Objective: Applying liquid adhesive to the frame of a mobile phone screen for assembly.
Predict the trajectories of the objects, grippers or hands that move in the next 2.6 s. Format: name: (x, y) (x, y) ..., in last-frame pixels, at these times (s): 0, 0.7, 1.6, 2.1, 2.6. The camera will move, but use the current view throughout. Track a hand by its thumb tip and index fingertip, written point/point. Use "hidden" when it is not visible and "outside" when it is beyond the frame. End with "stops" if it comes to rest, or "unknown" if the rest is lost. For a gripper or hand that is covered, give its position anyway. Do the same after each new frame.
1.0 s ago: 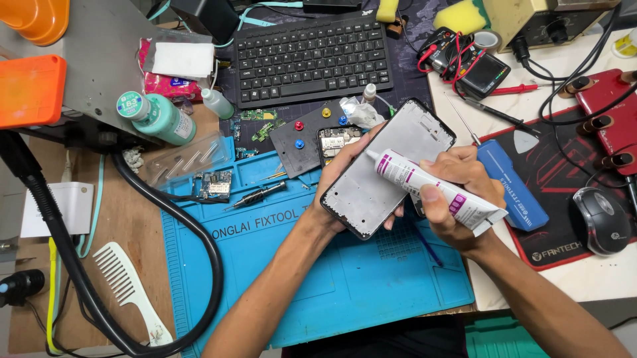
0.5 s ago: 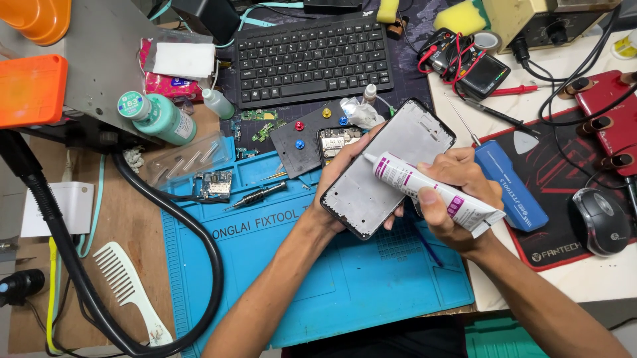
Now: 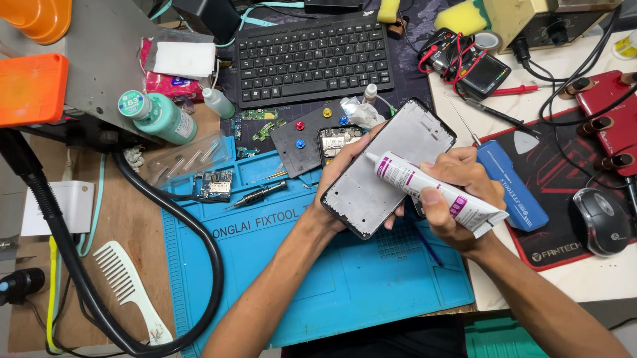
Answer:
right hand: (425, 189)/(428, 168) (423, 197)/(425, 176) (421, 194)/(422, 177) (418, 197)/(421, 179) (420, 193)/(427, 178)

